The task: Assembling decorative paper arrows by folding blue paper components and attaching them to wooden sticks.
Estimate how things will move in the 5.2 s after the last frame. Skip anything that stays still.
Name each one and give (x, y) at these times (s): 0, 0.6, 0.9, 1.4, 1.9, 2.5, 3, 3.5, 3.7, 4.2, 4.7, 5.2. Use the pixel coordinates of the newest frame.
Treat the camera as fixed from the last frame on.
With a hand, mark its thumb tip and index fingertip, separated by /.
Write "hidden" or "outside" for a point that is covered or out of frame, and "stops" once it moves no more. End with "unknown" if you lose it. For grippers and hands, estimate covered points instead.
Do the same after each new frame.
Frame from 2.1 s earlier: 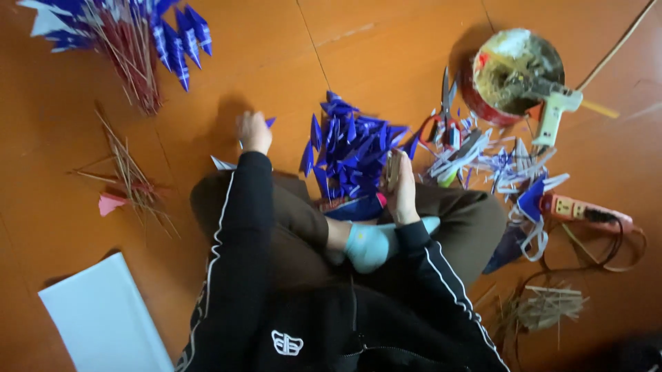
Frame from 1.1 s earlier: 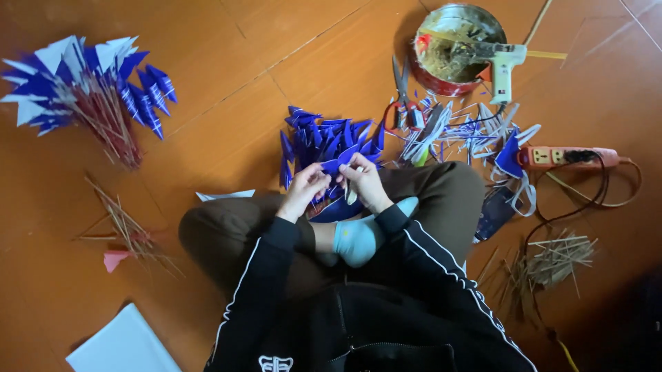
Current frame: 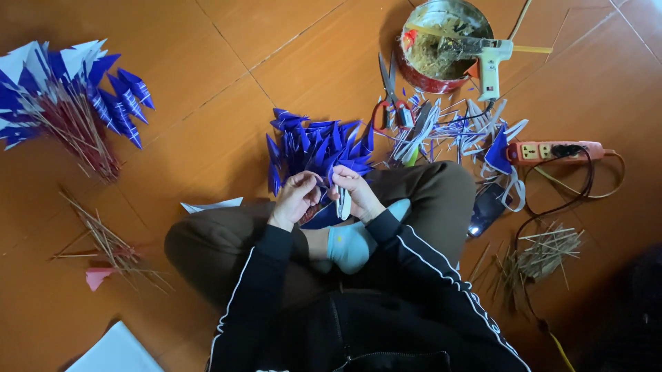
small white stapler: (343, 204) (345, 209) hidden hidden hidden (341, 174) (327, 179) (330, 173) (342, 168) (338, 180) (327, 182) (335, 186)
blue paper piece: (325, 184) (320, 188) (319, 194) (325, 179) (329, 178) (311, 165) (319, 178) (320, 176) hidden hidden hidden hidden
blue paper piece: (212, 206) (212, 206) (212, 206) (212, 206) (212, 206) (212, 206) (212, 206) (212, 206) (212, 206) (223, 188) (238, 164) (309, 183)
left hand: (315, 179)/(319, 180) (319, 182)/(318, 172) (321, 186)/(316, 177) (322, 183)/(314, 158) (323, 180)/(323, 181) (307, 169)/(307, 173) (316, 172)/(316, 174) (316, 170)/(316, 168) (302, 166)/(297, 160) (224, 192)/(223, 191) (239, 160)/(238, 161) (304, 175)/(305, 174)
right hand: (330, 176)/(332, 172) (320, 189)/(322, 185) (319, 194)/(321, 190) (324, 185)/(328, 178) (327, 179)/(330, 164) (349, 156)/(339, 156) (325, 181)/(332, 180) (324, 171)/(329, 174) (335, 157)/(338, 156) (340, 161)/(338, 164) (329, 166)/(324, 163) (319, 188)/(320, 180)

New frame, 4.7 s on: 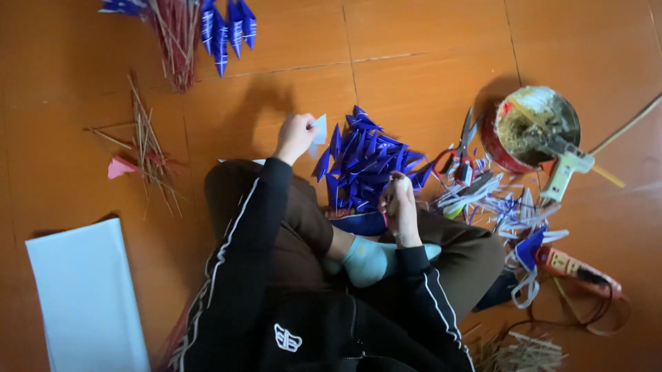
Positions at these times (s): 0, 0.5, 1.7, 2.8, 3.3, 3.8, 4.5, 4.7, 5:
small white stapler: (390, 190) (393, 197) (397, 213) (393, 214) (396, 201) (408, 193) (403, 197) (417, 200) (395, 188)
blue paper piece: (319, 132) (379, 182) (392, 183) (393, 191) (388, 184) (391, 184) (393, 183) (390, 172) (387, 174)
left hand: (315, 129)/(314, 129) (371, 173)/(371, 172) (385, 184)/(382, 179) (384, 184)/(386, 178) (378, 188)/(385, 176) (385, 190)/(386, 188) (381, 181)/(380, 184) (378, 172)/(375, 177) (376, 172)/(374, 175)
right hand: (402, 177)/(395, 172) (379, 191)/(383, 185) (399, 181)/(403, 185) (393, 188)/(396, 184) (380, 195)/(383, 193) (390, 188)/(401, 179) (384, 191)/(403, 168) (443, 181)/(437, 178) (402, 181)/(400, 177)

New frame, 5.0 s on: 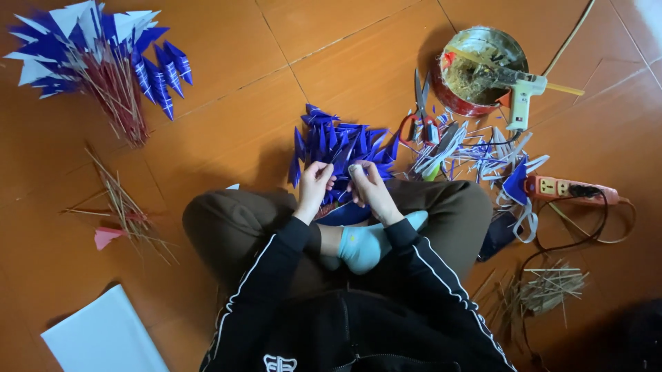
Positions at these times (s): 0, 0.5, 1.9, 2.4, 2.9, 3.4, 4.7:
small white stapler: (355, 175) (345, 180) (430, 133) stops
blue paper piece: (339, 164) (335, 176) (331, 176) (333, 176) (342, 171) hidden hidden
bunch of blue paper cones: hidden hidden hidden hidden hidden (345, 182) (334, 160)
left hand: (333, 165)/(332, 169) (339, 172)/(341, 173) (330, 163)/(333, 165) (338, 168)/(335, 168) (333, 160)/(346, 168) (343, 168)/(349, 174) (337, 161)/(339, 160)
right hand: (358, 166)/(357, 162) (344, 181)/(350, 179) (379, 168)/(387, 146) (382, 164)/(380, 161) (376, 155)/(375, 154) (356, 172)/(348, 170) (343, 179)/(340, 183)

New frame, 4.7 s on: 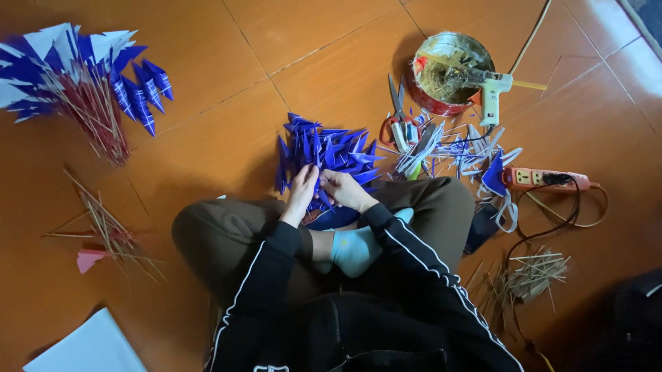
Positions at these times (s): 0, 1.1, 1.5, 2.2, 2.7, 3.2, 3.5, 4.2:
bunch of blue paper cones: (313, 165) (316, 172) (316, 173) (329, 178) (329, 168) (306, 167) stops
blue paper cone: hidden (368, 150) (355, 146) (346, 168) hidden hidden hidden hidden
left hand: (317, 167)/(318, 165) (320, 170)/(321, 167) (329, 174)/(325, 169) (337, 182)/(341, 183) (331, 171)/(334, 176) (307, 160)/(313, 167) (302, 163)/(309, 171) (311, 160)/(315, 165)
right hand: (323, 183)/(321, 188) (356, 149)/(373, 143) (346, 154)/(357, 135) (342, 175)/(342, 156) (333, 176)/(329, 181) (340, 170)/(335, 164) (326, 172)/(325, 172) (334, 154)/(332, 163)

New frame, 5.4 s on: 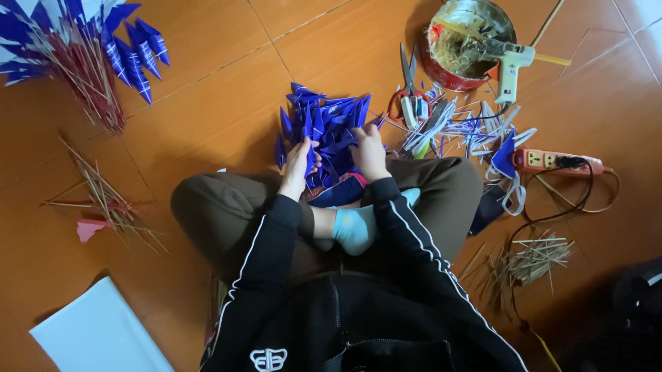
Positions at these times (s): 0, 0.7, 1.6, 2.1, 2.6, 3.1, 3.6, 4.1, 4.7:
bunch of blue paper cones: (309, 147) (313, 154) (306, 147) (323, 161) (308, 156) (316, 156) (298, 148) (308, 149) (267, 146)
left hand: (307, 135)/(317, 143) (317, 136)/(322, 143) (308, 135)/(315, 144) (321, 142)/(329, 161) (309, 137)/(315, 146) (316, 139)/(322, 154) (297, 136)/(305, 147) (306, 135)/(312, 146) (273, 140)/(267, 148)
right hand: (351, 149)/(353, 131) (335, 155)/(332, 144) (344, 159)/(343, 154) (333, 151)/(326, 150) (332, 163)/(340, 163) (324, 160)/(322, 165) (318, 152)/(318, 142) (315, 160)/(310, 162) (304, 176)/(305, 167)

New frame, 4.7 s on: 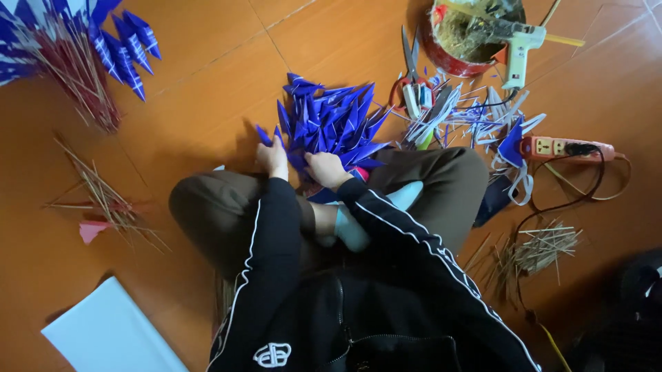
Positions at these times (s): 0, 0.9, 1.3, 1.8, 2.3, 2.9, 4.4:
bunch of blue paper cones: (271, 139) (321, 135) (311, 138) (332, 153) (316, 144) (326, 139) (322, 142)
left hand: (276, 133)/(270, 142) (326, 120)/(330, 125) (316, 127)/(319, 138) (339, 140)/(343, 156) (319, 128)/(322, 137) (332, 135)/(331, 143) (340, 144)/(334, 136)
right hand: (309, 169)/(309, 159) (341, 141)/(337, 140) (362, 145)/(359, 145) (343, 159)/(344, 145) (348, 143)/(346, 130) (332, 147)/(331, 151) (351, 144)/(345, 139)

